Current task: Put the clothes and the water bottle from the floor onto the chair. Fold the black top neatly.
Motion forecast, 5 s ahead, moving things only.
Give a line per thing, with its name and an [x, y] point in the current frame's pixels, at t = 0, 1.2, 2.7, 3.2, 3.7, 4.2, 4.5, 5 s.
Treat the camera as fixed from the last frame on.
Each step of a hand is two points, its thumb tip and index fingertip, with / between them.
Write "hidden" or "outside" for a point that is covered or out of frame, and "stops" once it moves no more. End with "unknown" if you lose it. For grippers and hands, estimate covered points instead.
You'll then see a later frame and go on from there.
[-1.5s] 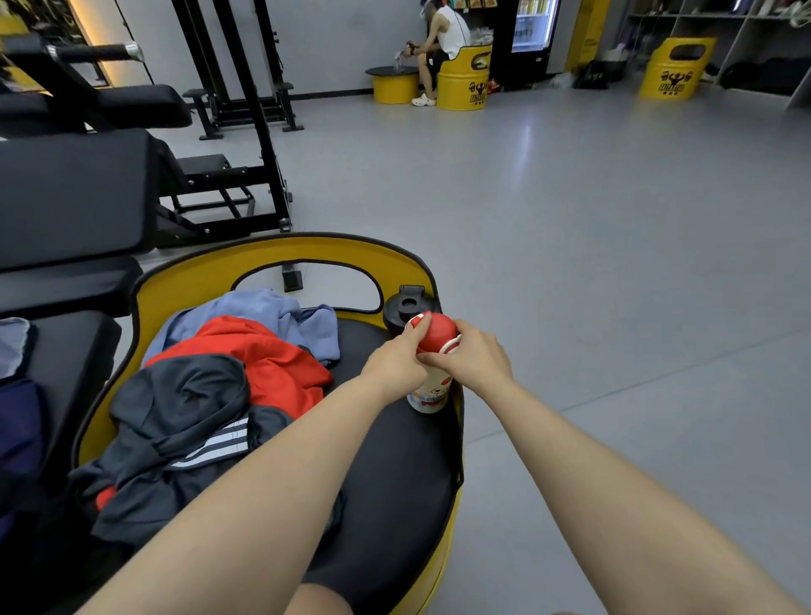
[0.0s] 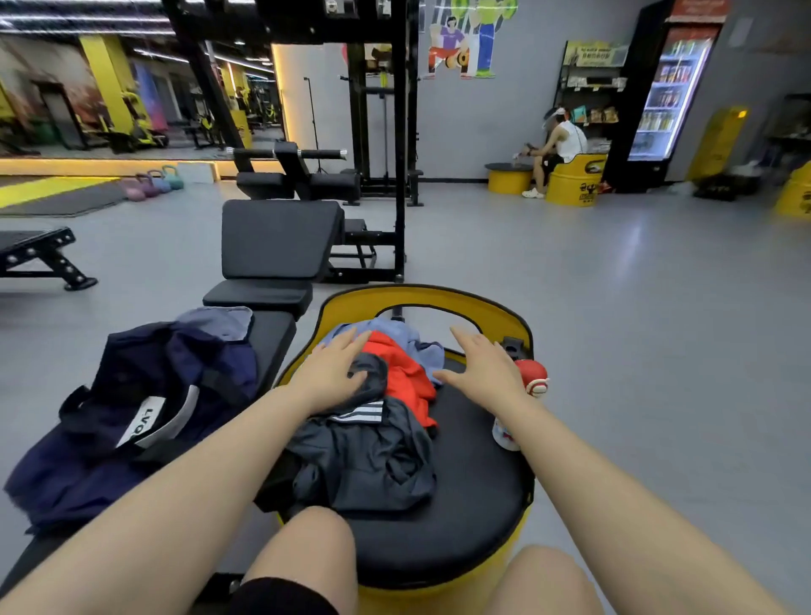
black T-shirt with white sleeve stripes: [361, 446] [347, 434] [372, 428] [346, 435] [343, 450] [332, 455] [329, 452] [326, 464]
left hand: [366, 369]/[367, 324] [308, 436]/[300, 434] [338, 360]/[343, 349] [309, 373]/[319, 365] [328, 402]/[323, 389] [284, 392]/[288, 379] [270, 379]/[275, 371] [261, 382]/[260, 376]
right hand: [432, 367]/[453, 322] [334, 430]/[343, 397] [412, 377]/[405, 376] [354, 412]/[362, 427] [340, 412]/[327, 373] [375, 429]/[356, 402] [383, 427]/[365, 412] [387, 398]/[380, 397]

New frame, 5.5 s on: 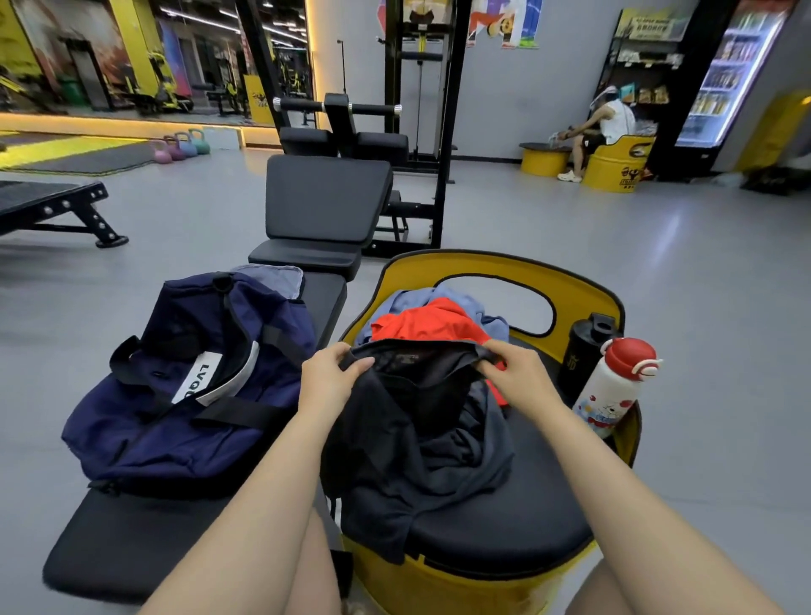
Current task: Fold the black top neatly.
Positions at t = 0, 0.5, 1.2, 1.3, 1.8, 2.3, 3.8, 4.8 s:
black T-shirt with white sleeve stripes: [418, 437] [423, 387] [479, 222] [486, 200] [526, 116] [529, 149] [478, 174] [495, 197]
left hand: [370, 354]/[353, 364] [398, 270]/[368, 289] outside outside outside outside outside outside
right hand: [475, 362]/[471, 362] [499, 276]/[505, 280] outside/[619, 13] outside outside outside outside outside

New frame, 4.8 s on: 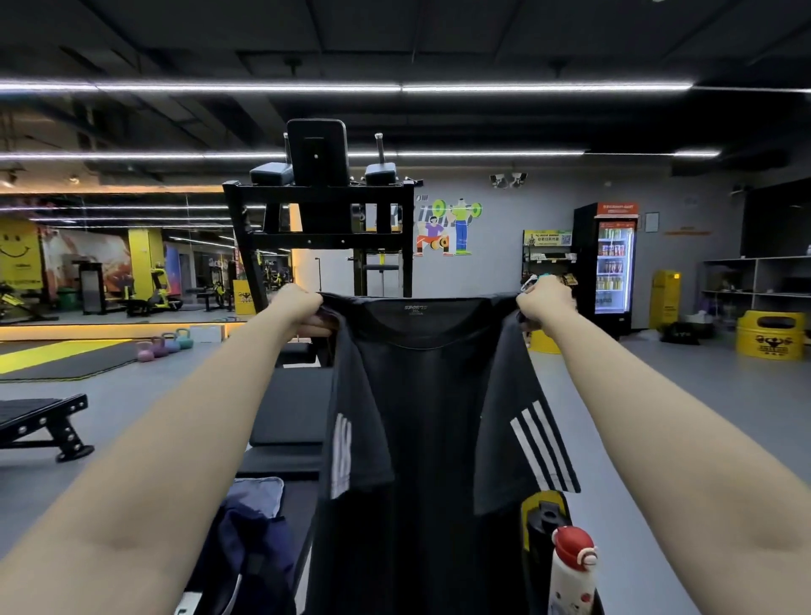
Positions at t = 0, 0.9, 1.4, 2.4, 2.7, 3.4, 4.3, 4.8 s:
black T-shirt with white sleeve stripes: [424, 457] [415, 463] [419, 493] outside outside [411, 597] outside outside
left hand: [311, 308]/[325, 310] [329, 320]/[326, 315] [350, 319]/[348, 324] [365, 468]/[364, 474] [355, 491]/[359, 492] [360, 467]/[358, 473] [370, 539]/[360, 534] [400, 517]/[405, 513]
right hand: [532, 305]/[526, 305] [497, 325]/[505, 328] [500, 333]/[497, 333] [501, 487]/[506, 475] [487, 498]/[484, 497] [449, 470]/[444, 470] [446, 543]/[454, 555] [420, 516]/[419, 516]

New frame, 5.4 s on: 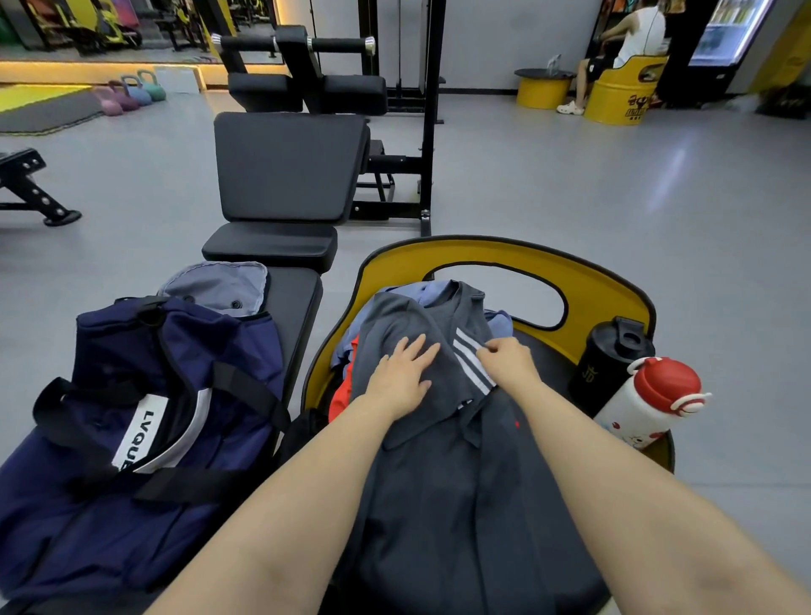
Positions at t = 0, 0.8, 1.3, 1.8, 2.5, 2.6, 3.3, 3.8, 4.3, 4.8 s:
black T-shirt with white sleeve stripes: [444, 450] [433, 449] [431, 451] [431, 451] [431, 464] [430, 466] [438, 464] [440, 464] [442, 470] [442, 458]
left hand: [428, 377]/[435, 340] [395, 348]/[399, 340] [394, 370]/[400, 340] [381, 455]/[367, 401] [359, 536]/[349, 531] [366, 541]/[354, 540] [399, 596]/[402, 586] outside outside outside/[348, 606]
right hand: [486, 353]/[496, 363] [435, 349]/[416, 344] [424, 383]/[421, 335] [460, 441]/[464, 386] [483, 554]/[493, 545] [490, 554]/[496, 552] [485, 601]/[486, 578] outside outside outside

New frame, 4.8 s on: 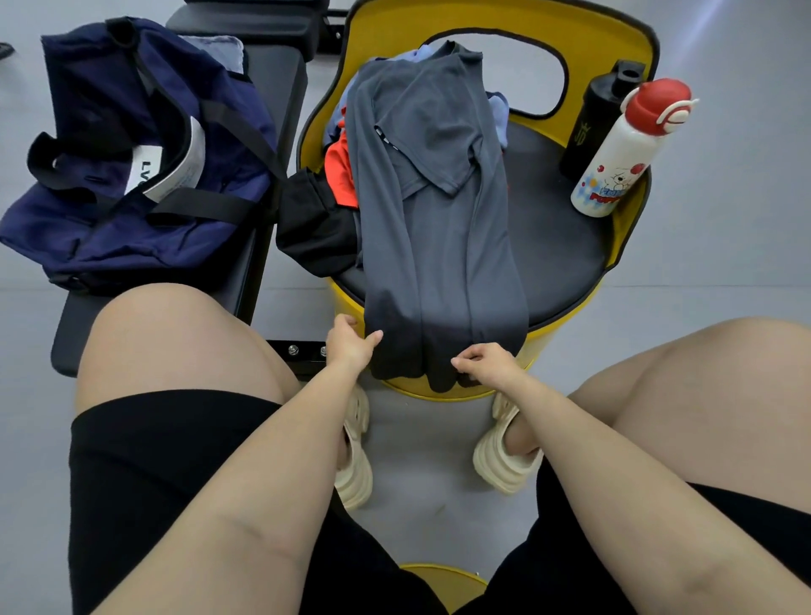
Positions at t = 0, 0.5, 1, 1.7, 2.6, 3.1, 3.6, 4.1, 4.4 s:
black T-shirt with white sleeve stripes: [435, 218] [437, 219] [435, 229] [435, 250] [438, 267] [438, 270] [444, 298] [444, 280] [441, 260]
left hand: [379, 330]/[355, 321] [388, 354]/[377, 344] [397, 390]/[385, 375] [371, 395]/[352, 380] [351, 439]/[374, 408] [352, 404]/[360, 397] [362, 437]/[371, 424] [359, 337]/[365, 331] [370, 253]/[377, 243]
right hand: [450, 361]/[455, 369] [499, 360]/[522, 346] [494, 387]/[500, 382] [512, 399]/[516, 384] [549, 437]/[524, 398] [544, 397]/[537, 382] [566, 418]/[550, 403] [565, 329]/[549, 322] [548, 254]/[534, 245]

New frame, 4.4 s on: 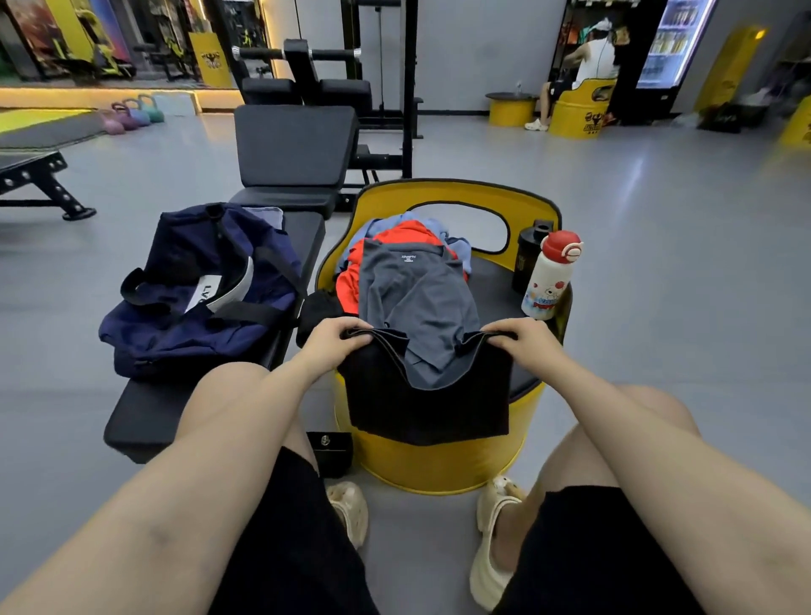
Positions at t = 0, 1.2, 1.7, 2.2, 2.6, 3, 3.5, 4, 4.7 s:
black T-shirt with white sleeve stripes: [421, 349] [426, 325] [421, 327] [422, 327] [421, 317] [421, 301] [432, 293] [425, 320] [429, 331]
left hand: [368, 338]/[373, 332] [369, 239]/[374, 235] [365, 245]/[366, 241] [372, 251]/[365, 250] [368, 238]/[367, 235] [359, 226]/[358, 220] [358, 218]/[357, 212] [352, 236]/[353, 230] [358, 251]/[354, 252]
right hand: [490, 337]/[481, 332] [462, 252]/[456, 248] [451, 260]/[458, 261] [462, 264]/[461, 260] [466, 252]/[468, 247] [478, 237]/[477, 230] [514, 232]/[512, 223] [506, 247]/[505, 243] [465, 256]/[470, 254]

